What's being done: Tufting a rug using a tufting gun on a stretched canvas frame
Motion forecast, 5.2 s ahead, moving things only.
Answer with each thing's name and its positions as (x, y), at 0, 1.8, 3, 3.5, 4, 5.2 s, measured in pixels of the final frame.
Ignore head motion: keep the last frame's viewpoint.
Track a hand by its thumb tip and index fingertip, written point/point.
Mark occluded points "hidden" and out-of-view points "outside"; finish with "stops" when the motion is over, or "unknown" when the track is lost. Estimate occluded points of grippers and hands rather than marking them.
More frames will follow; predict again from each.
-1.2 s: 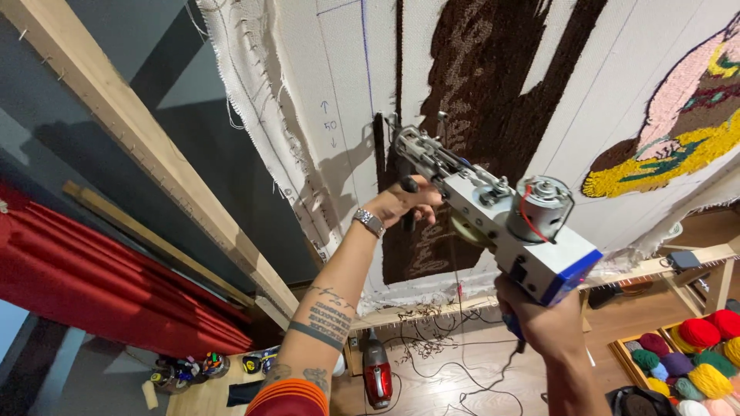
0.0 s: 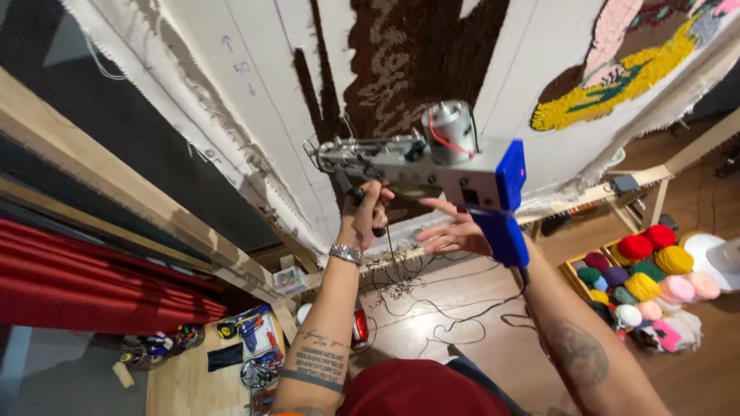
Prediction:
silver and blue tufting gun: (437, 171) (323, 212) (438, 187) (428, 177) (419, 170) (375, 189)
strand of dark brown yarn: (390, 245) hidden (363, 244) (375, 236) (364, 231) (357, 235)
left hand: (376, 184)/(388, 193) (296, 231)/(288, 231) (374, 182)/(379, 185) (375, 181)/(373, 180) (368, 173)/(370, 175) (322, 166)/(320, 170)

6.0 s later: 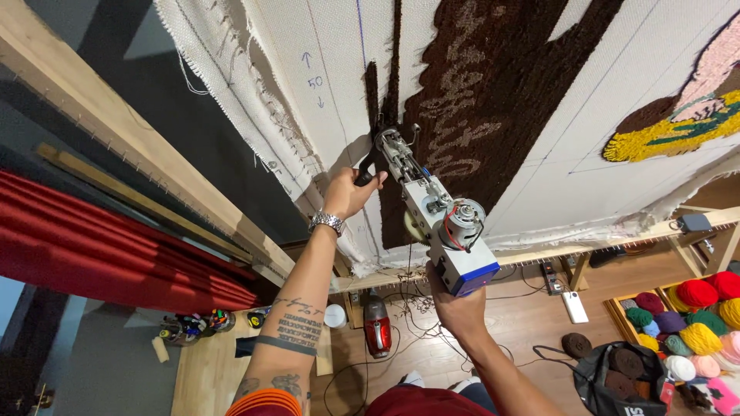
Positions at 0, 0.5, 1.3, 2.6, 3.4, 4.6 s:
silver and blue tufting gun: (437, 215) (434, 214) (435, 212) (479, 228) (463, 221) (438, 197)
strand of dark brown yarn: (409, 257) (407, 259) (417, 266) (431, 263) (408, 265) (411, 260)
left hand: (379, 178)/(369, 196) (375, 179)/(369, 192) (370, 173)/(356, 182) (435, 207)/(438, 213) (422, 212)/(412, 220) (392, 160)/(386, 187)
right hand: (417, 270)/(434, 253) (413, 270)/(428, 254) (409, 268)/(430, 259) (481, 301)/(484, 291) (463, 288)/(469, 281) (433, 261)/(442, 242)

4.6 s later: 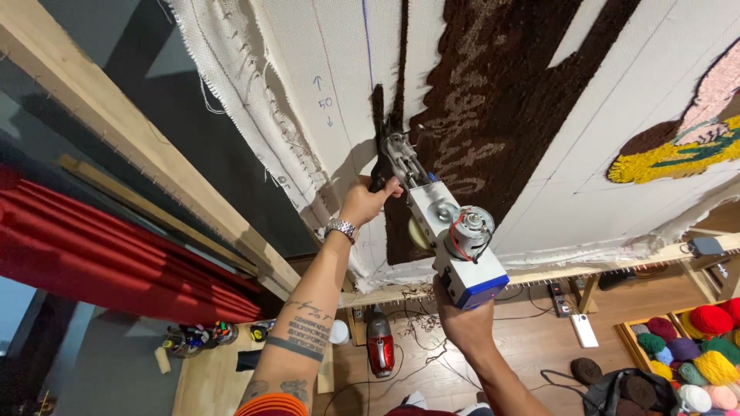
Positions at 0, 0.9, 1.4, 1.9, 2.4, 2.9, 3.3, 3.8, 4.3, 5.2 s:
silver and blue tufting gun: (442, 216) (441, 207) (442, 201) (441, 194) (442, 194) (442, 190) (447, 191) (448, 183) (449, 179) (517, 211)
strand of dark brown yarn: (414, 277) (414, 276) (410, 275) (411, 277) (428, 279) (419, 284) (415, 283) (420, 279) (422, 273) (482, 274)
left hand: (397, 179)/(391, 204) (395, 170)/(395, 189) (397, 164)/(397, 186) (396, 160)/(395, 182) (397, 163)/(379, 172) (398, 156)/(396, 177) (397, 150)/(398, 171) (398, 145)/(398, 167) (398, 141)/(398, 162) (427, 201)/(444, 186)
right hand: (435, 279)/(444, 260) (459, 276)/(452, 259) (436, 276)/(450, 251) (434, 274)/(445, 251) (435, 274)/(443, 256) (436, 271)/(445, 258) (441, 269)/(453, 244) (441, 266)/(453, 245) (441, 265)/(455, 241) (519, 298)/(536, 300)

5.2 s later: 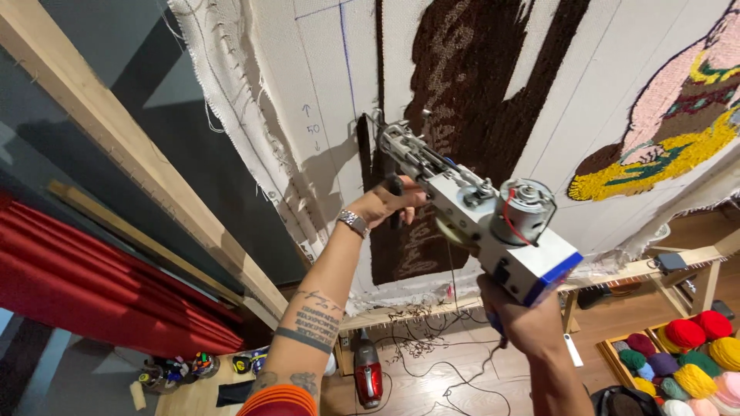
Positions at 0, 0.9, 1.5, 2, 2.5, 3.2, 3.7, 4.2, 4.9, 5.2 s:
silver and blue tufting gun: (476, 211) (465, 246) (446, 234) (412, 228) (409, 232) (417, 229) (417, 225) (421, 224) (485, 237) (463, 245)
strand of dark brown yarn: (452, 272) (423, 291) (417, 289) (394, 289) (395, 287) (399, 285) (398, 283) (400, 281) (432, 276) (425, 285)
left hand: (402, 209)/(416, 194) (423, 246)/(422, 248) (410, 237)/(409, 239) (386, 215)/(375, 217) (380, 207)/(374, 209) (363, 223)/(386, 207) (374, 210)/(380, 204) (391, 203)/(380, 208) (437, 221)/(430, 235) (425, 237)/(413, 247)
right hand: (480, 283)/(495, 284) (475, 307)/(469, 291) (451, 294)/(448, 287) (412, 285)/(423, 265) (401, 282)/(416, 264) (407, 274)/(418, 259) (407, 274)/(420, 256) (417, 279)/(429, 266) (484, 305)/(490, 303) (468, 308)/(472, 302)

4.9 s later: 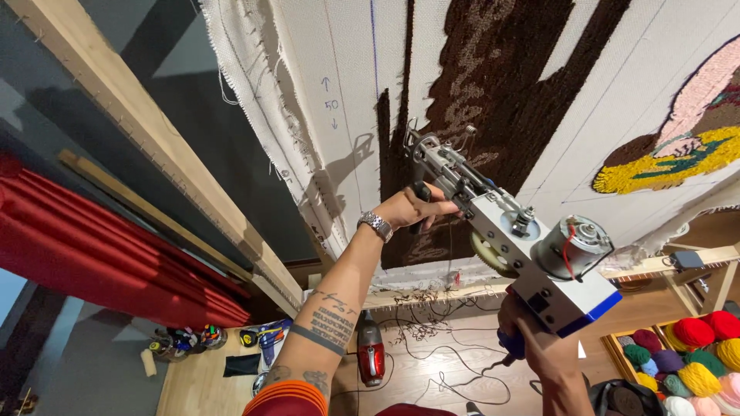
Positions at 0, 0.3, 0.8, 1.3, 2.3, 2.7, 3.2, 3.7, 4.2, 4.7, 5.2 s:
silver and blue tufting gun: (509, 229) (484, 236) (466, 227) (458, 228) (433, 220) (431, 221) (434, 216) (434, 212) (436, 208) (440, 205) (442, 198)
strand of dark brown yarn: (449, 266) (440, 274) (419, 271) (426, 272) (408, 276) (407, 277) (409, 271) stops
left hand: (457, 209)/(448, 223) (442, 225)/(429, 234) (430, 218)/(417, 226) (420, 215)/(411, 221) (391, 206)/(388, 211) (402, 192)/(386, 193) (405, 185)/(395, 192) (406, 180)/(392, 195) (405, 178)/(390, 184) (395, 172)/(396, 168) (397, 166)/(389, 165)
right hand: (505, 300)/(510, 298) (486, 302)/(490, 295) (467, 290)/(466, 282) (453, 289)/(459, 289) (423, 273)/(435, 254) (419, 266)/(427, 253) (421, 265)/(431, 250) (420, 265)/(429, 257) (422, 261)/(431, 252) (427, 260)/(438, 247) (428, 258)/(440, 244)

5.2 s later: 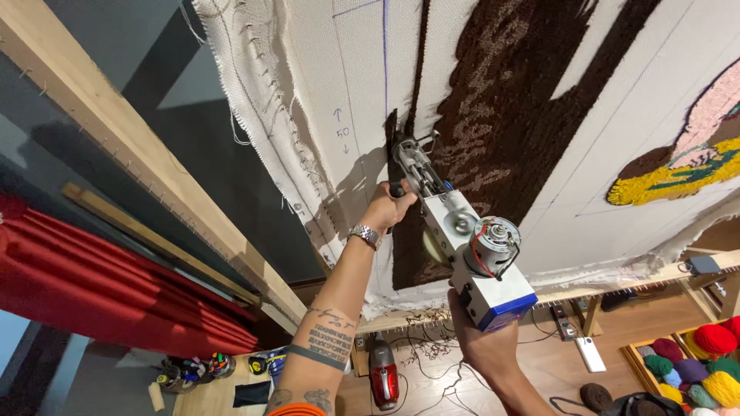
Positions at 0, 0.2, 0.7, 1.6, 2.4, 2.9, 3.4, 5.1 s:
silver and blue tufting gun: (458, 226) (460, 221) (462, 216) (463, 203) (475, 201) (578, 253) (567, 268) (532, 224)
strand of dark brown yarn: (423, 296) (422, 294) (425, 291) (426, 280) (432, 278) (487, 299) (489, 323) (508, 322)
left hand: (407, 191)/(399, 190) (415, 194)/(400, 202) (416, 186)/(394, 182) (415, 180)/(401, 190) (428, 170)/(417, 180) (505, 231)/(507, 248) (505, 274)/(475, 292) (443, 279)/(469, 278)
right hand: (450, 296)/(462, 280) (450, 293)/(464, 281) (458, 290)/(470, 283) (459, 283)/(473, 258) (481, 283)/(488, 262) (598, 331)/(617, 330) (612, 323)/(618, 321) (527, 358)/(518, 350)

